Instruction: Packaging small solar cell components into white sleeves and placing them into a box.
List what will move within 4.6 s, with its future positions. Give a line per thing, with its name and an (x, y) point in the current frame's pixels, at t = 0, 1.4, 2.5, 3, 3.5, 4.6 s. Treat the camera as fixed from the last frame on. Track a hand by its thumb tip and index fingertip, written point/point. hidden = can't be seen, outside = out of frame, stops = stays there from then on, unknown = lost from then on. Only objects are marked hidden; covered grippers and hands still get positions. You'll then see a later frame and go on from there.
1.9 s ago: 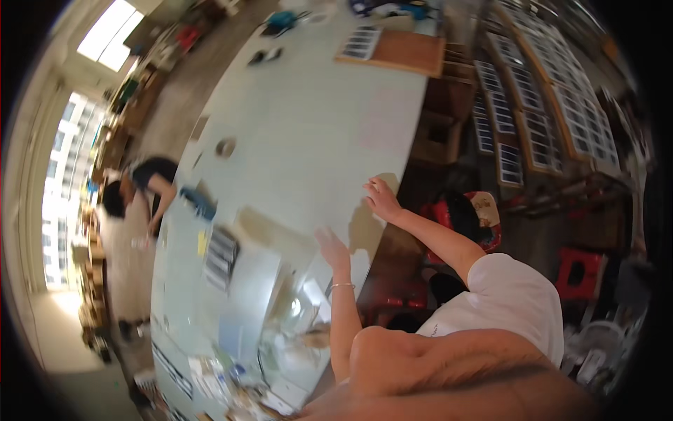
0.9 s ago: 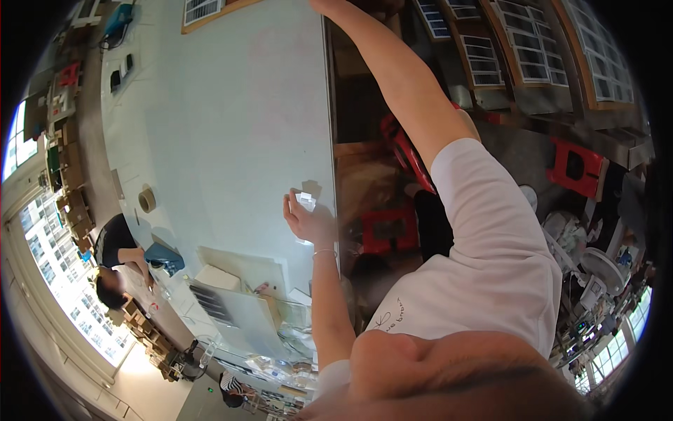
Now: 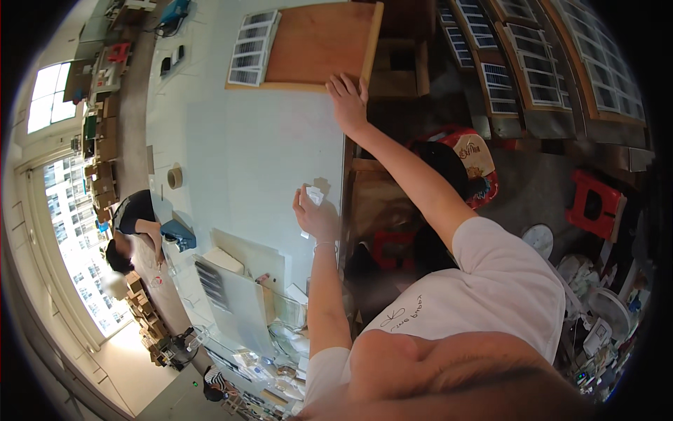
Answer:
wooden tray with solar cells: (307, 46) (295, 226) (306, 267) stops
bundle of white paper strips: (313, 198) (291, 331) (320, 357) (322, 355) (323, 354) (331, 359)
left hand: (314, 202)/(305, 187) (281, 331)/(280, 307) (313, 371)/(300, 357) (315, 370)/(302, 356) (312, 370)/(302, 350) (333, 355)/(330, 348)
right hand: (337, 97)/(331, 84) (344, 247)/(340, 240) (331, 347)/(332, 345) (337, 348)/(338, 343) (335, 346)/(334, 341) (320, 357)/(317, 356)

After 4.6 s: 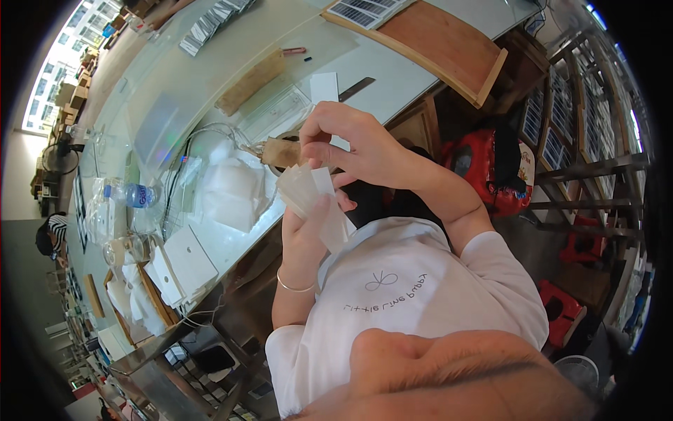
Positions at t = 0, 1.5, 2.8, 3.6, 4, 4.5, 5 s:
bundle of white paper strips: (313, 200) (287, 192) (280, 189) (285, 248) hidden hidden hidden
left hand: (325, 195)/(331, 173) (263, 193)/(267, 161) (261, 193)/(265, 155) (296, 241)/(300, 233) (239, 228)/(243, 219) (285, 226)/(283, 223) (284, 272)/(286, 270)
right hand: (309, 161)/(308, 152) (315, 214)/(303, 194) (308, 194)/(297, 181) (286, 261)/(270, 252) (314, 252)/(306, 243) (342, 218)/(337, 213) (408, 159)/(405, 153)

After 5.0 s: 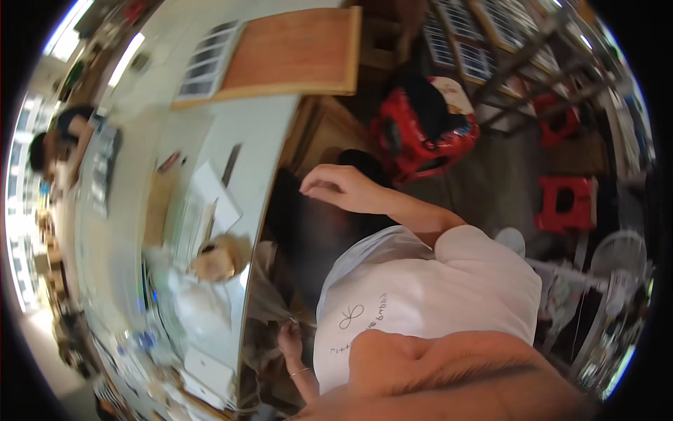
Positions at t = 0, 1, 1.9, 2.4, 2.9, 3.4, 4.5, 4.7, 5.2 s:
flat dark metal blade: (231, 165) (231, 165) (231, 165) (231, 165) (231, 165) (231, 165) (231, 165) (231, 165) (237, 131)
small black piece: (184, 160) (184, 160) (184, 160) (184, 160) (184, 160) (184, 160) (192, 143) hidden hidden
left hand: (291, 324)/(292, 321) (257, 241)/(255, 235) (262, 293)/(252, 291) (256, 275)/(284, 223) (208, 367)/(189, 354) (210, 325)/(188, 330) (212, 315)/(196, 313) (212, 319)/(197, 317) (216, 316)/(196, 320)
right hand: (315, 194)/(310, 190) (300, 283)/(295, 276) (377, 197)/(378, 197) (338, 282)/(313, 254) (393, 98)/(388, 91) (361, 98)/(353, 105) (210, 139)/(200, 142) (250, 113)/(245, 109) (271, 132)/(245, 119)

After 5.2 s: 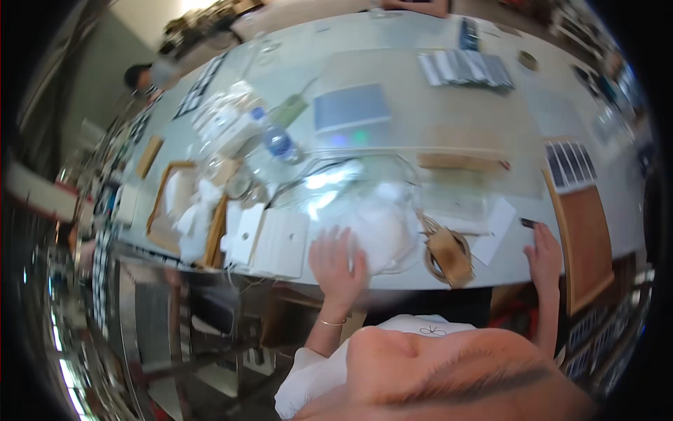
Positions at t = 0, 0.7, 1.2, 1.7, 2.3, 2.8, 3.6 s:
stack of white cards with holes: (226, 124) (226, 124) (226, 124) (226, 124) (242, 103) stops
flat dark metal blade: (531, 224) (543, 209) stops
left hand: (357, 252)/(346, 231) (212, 131)/(202, 130) (237, 150)/(225, 153) (230, 131)/(225, 96) (253, 126)/(263, 116) (264, 134)/(265, 128) (242, 152)/(243, 148)
right hand: (529, 249)/(537, 225) (537, 233)/(538, 226) (539, 240)/(539, 236) (540, 244)/(540, 239) (541, 247)/(542, 242) stops

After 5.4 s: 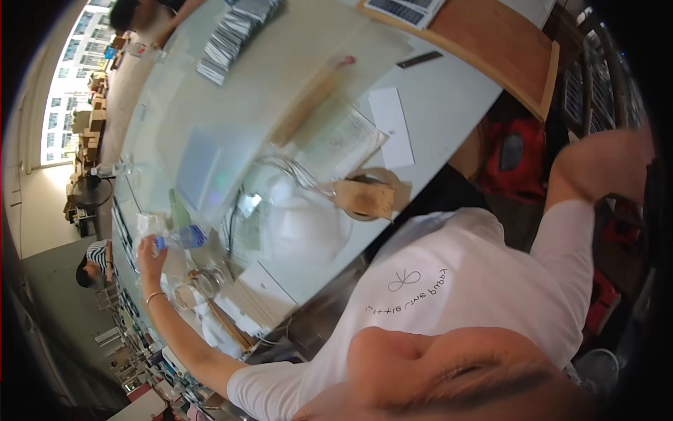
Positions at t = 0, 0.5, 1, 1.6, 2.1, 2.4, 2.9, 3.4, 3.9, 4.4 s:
stack of white cards with holes: (151, 227) (125, 284) (123, 300) (243, 251) (413, 98) (460, 68) (434, 63) (382, 98) (373, 91) (366, 98)
single white card with hole: (391, 127) (391, 127) (391, 127) (391, 127) (391, 127) (373, 122) (390, 108) hidden hidden hidden
left hand: (166, 242)/(158, 231) (116, 299)/(108, 301) (105, 332)/(104, 334) (257, 271)/(222, 292) (398, 161)/(315, 106) (375, 171)/(380, 135) (391, 130)/(376, 91) (310, 335)/(303, 332) (343, 325)/(341, 324) (414, 141)/(367, 111)

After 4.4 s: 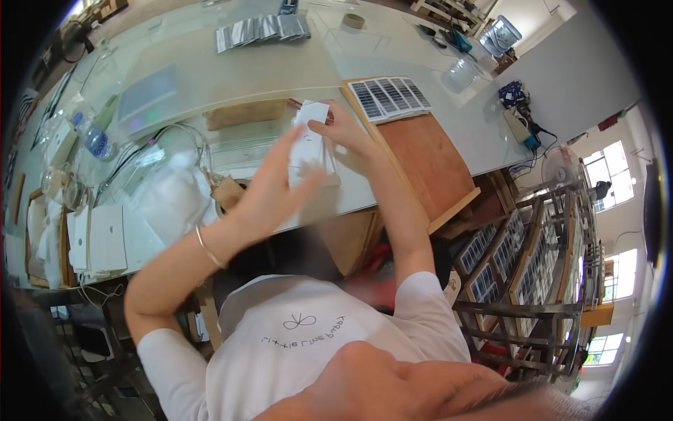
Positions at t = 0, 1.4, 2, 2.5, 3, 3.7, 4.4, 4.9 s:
stack of white cards with holes: (310, 140) (327, 121) (341, 111) (342, 119) (314, 118) (301, 144) stops
single white card with hole: hidden hidden hidden hidden (325, 140) (307, 147) hidden hidden
left hand: (319, 179)/(303, 138) (314, 153)/(304, 122) (325, 128)/(314, 117) (286, 164)/(300, 149) (307, 148)/(316, 133) (279, 169)/(277, 126) (175, 305)/(175, 307) (172, 295)/(164, 303)
right hand: (310, 126)/(316, 109) (324, 114)/(336, 96) (326, 104)/(335, 86) (351, 80)/(343, 83) (311, 109)/(311, 107) (351, 130)/(362, 112) (311, 201)/(296, 193) (266, 246)/(247, 242)

